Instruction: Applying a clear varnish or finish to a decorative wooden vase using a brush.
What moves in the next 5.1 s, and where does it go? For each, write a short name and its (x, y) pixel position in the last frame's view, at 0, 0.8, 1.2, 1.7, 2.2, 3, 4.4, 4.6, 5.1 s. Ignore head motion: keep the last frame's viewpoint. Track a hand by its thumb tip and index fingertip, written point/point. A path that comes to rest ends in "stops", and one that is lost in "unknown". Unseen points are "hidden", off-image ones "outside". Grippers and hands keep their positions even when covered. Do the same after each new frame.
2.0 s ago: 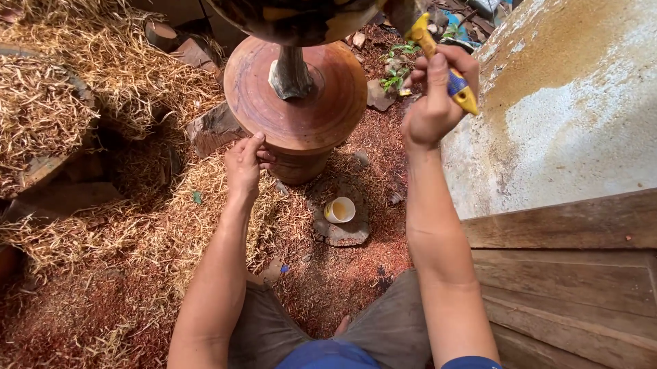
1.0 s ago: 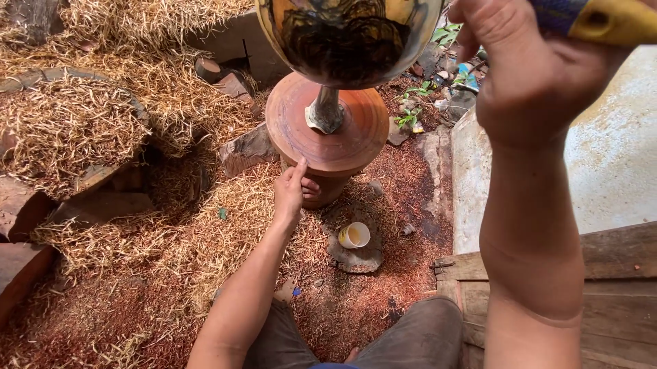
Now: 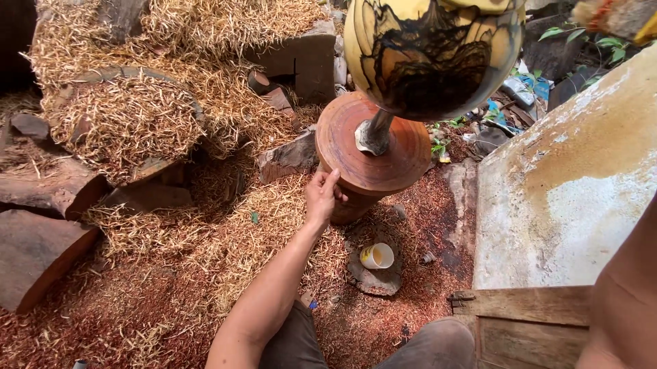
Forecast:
yellow and blue paintbrush: (631, 18) (581, 89) (372, 154) (512, 147) (619, 121) outside outside outside outside
yellow and black wooden vase: (433, 46) (432, 64) (437, 64) (437, 67) (433, 66) outside stops
round wooden turntable with post: (374, 141) (370, 131) (372, 133) (370, 135) (369, 140) outside stops
left hand: (335, 170)/(335, 181) (325, 158)/(330, 171) (349, 176)/(350, 188) (380, 190)/(382, 203) (329, 173)/(339, 185) (295, 203)/(296, 220) outside outside outside
right hand: (542, 75)/(542, 75) (569, 139)/(568, 120) (382, 182)/(379, 172) (500, 174)/(502, 168) (636, 138)/(634, 139) outside outside outside outside

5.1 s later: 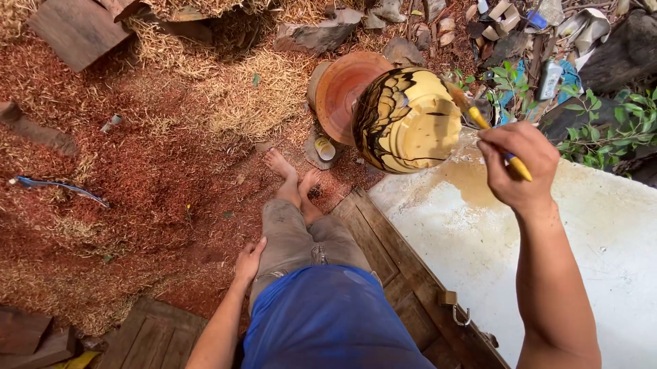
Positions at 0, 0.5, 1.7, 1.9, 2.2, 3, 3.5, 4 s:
yellow and blue paintbrush: (486, 127) (362, 130) (521, 112) (539, 76) (507, 106) (469, 189) (492, 170) (506, 182)
left hand: (264, 238)/(262, 249) (261, 261)/(257, 270) (324, 216)/(315, 228) (327, 215)/(316, 227) (333, 212)/(320, 221) (315, 208)/(304, 214) (294, 213)/(285, 218) (294, 221)/(285, 226)
right hand: (479, 141)/(481, 139) (366, 133)/(363, 136) (528, 114)/(529, 110) (535, 92)/(541, 81) (511, 130)/(512, 121) (476, 199)/(476, 193) (485, 179)/(488, 176) (500, 186)/(501, 185)

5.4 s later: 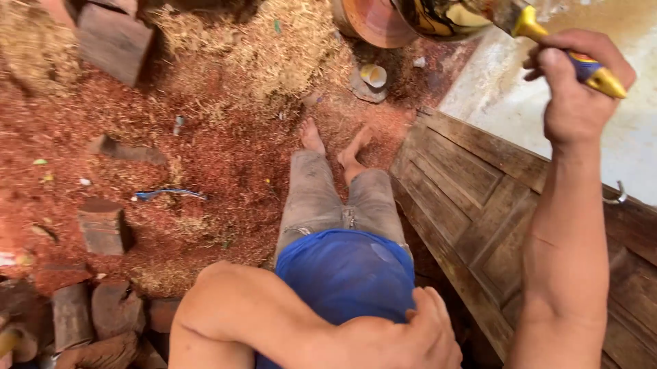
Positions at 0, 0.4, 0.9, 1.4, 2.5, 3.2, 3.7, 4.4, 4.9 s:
yellow and blue paintbrush: (541, 37) (590, 77) (425, 136) (403, 146) (378, 152) (416, 141) (441, 144) (369, 118) (438, 148)
yellow and black wooden vase: (441, 14) (441, 14) (441, 14) (441, 14) (428, 21) (433, 30) (431, 33) (436, 27) (436, 25)
round wooden turntable with post: (378, 21) (378, 21) (378, 21) (378, 21) (362, 78) (359, 74) stops
left hand: (447, 368)/(444, 345) (392, 233)/(379, 226) (341, 100)/(336, 109) (338, 49)/(346, 52) (334, 52)/(334, 51) (337, 64)/(338, 62) (337, 64)/(338, 65) (338, 66)/(338, 68) (340, 76)/(339, 78)
right hand: (543, 59)/(545, 54) (595, 90)/(596, 84) (428, 146)/(429, 138) (405, 146)/(406, 145) (384, 158)/(383, 154) (420, 146)/(420, 149) (444, 149)/(446, 152) (364, 124)/(362, 118) (438, 154)/(441, 155)

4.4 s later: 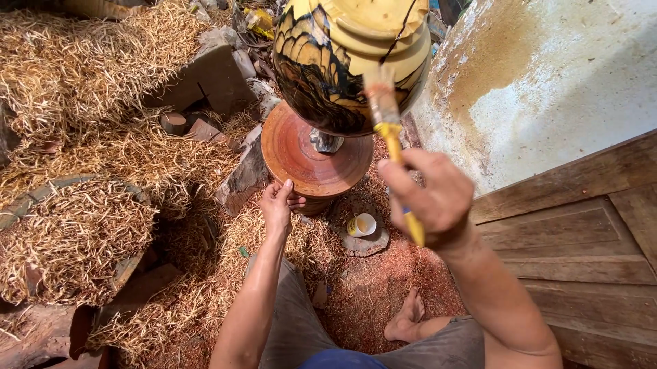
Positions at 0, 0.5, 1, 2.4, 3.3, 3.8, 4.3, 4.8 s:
yellow and blue paintbrush: (394, 152) (513, 117) (426, 137) (317, 186) (401, 140) (336, 156) (443, 127) (392, 157)
yellow and black wooden vase: (352, 59) (349, 55) (342, 42) (339, 85) (312, 88) (320, 90) (324, 91) (310, 96)
round wooden turntable with post: (317, 147) (315, 149) (313, 147) (309, 148) (301, 147) stops
left hand: (288, 181)/(289, 186) (298, 190)/(298, 195) (309, 193)/(306, 199) (283, 186)/(284, 193) (278, 194)/(285, 201) (273, 185)/(280, 197) (287, 191)/(292, 202) (302, 196)/(310, 205)
right hand: (394, 167)/(383, 161) (523, 122)/(530, 118) (438, 150)/(437, 151) (327, 200)/(316, 193) (420, 148)/(417, 145) (333, 175)/(324, 169) (454, 135)/(458, 133) (408, 167)/(407, 168)

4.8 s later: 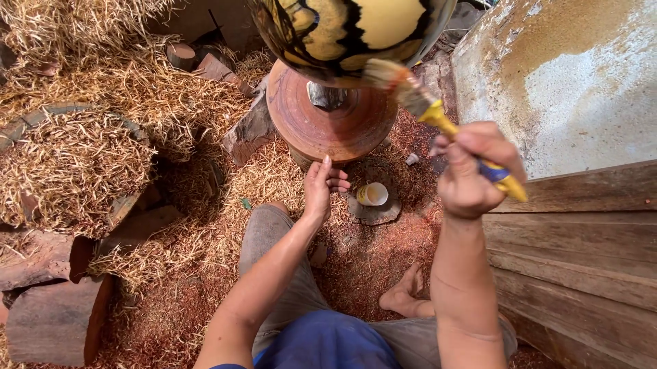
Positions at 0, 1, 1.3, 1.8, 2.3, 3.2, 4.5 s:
yellow and blue paintbrush: (445, 125) (469, 120) (340, 199) (393, 150) (420, 123) (436, 191) (399, 169)
yellow and black wooden vase: (351, 31) (326, 59) (335, 85) hidden hidden hidden (389, 46)
round wooden turntable with post: (332, 105) (336, 108) (350, 115) (357, 141) (367, 122) (394, 122) (348, 108)
left hand: (324, 156)/(331, 166) (285, 141)/(293, 152) (296, 149)/(303, 159) (305, 164)/(320, 168) (293, 154)/(309, 154) (305, 158)/(324, 168) (297, 144)/(312, 148)
right hand: (463, 140)/(462, 141) (474, 138)/(479, 129) (340, 227)/(345, 221) (378, 150)/(376, 146) (422, 137)/(422, 116) (441, 193)/(439, 190) (403, 198)/(400, 196)

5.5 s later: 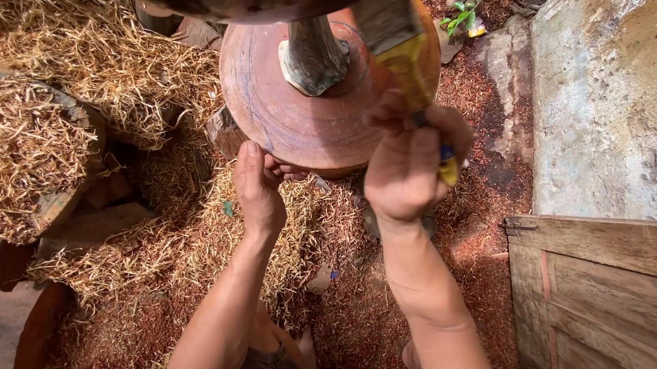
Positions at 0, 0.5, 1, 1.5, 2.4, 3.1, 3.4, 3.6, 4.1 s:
yellow and blue paintbrush: (411, 77) (257, 137) (391, 113) (443, 88) (309, 125) (384, 78) (393, 68) (302, 103) (333, 92)
yellow and black wooden vase: (257, 8) outside (280, 6) outside (351, 7) outside outside outside outside
round wooden turntable with post: (323, 74) (312, 47) (290, 68) (317, 56) (285, 74) (267, 67) (261, 67) (257, 61) (252, 68)
left hand: (252, 144)/(273, 149) (288, 165)/(292, 168) (266, 141)/(270, 146) (319, 165)/(322, 164) (250, 141)/(262, 144) (255, 150)/(283, 152) (255, 143)/(272, 157) (283, 154)/(301, 166) (243, 133)/(259, 150)
right hand: (428, 132)/(433, 111) (280, 206)/(276, 189) (385, 195)/(395, 176) (425, 169)/(443, 148) (329, 191)/(323, 179) (404, 138)/(402, 126) (392, 129)/(396, 115) (314, 180)/(310, 161) (336, 158)/(334, 142)

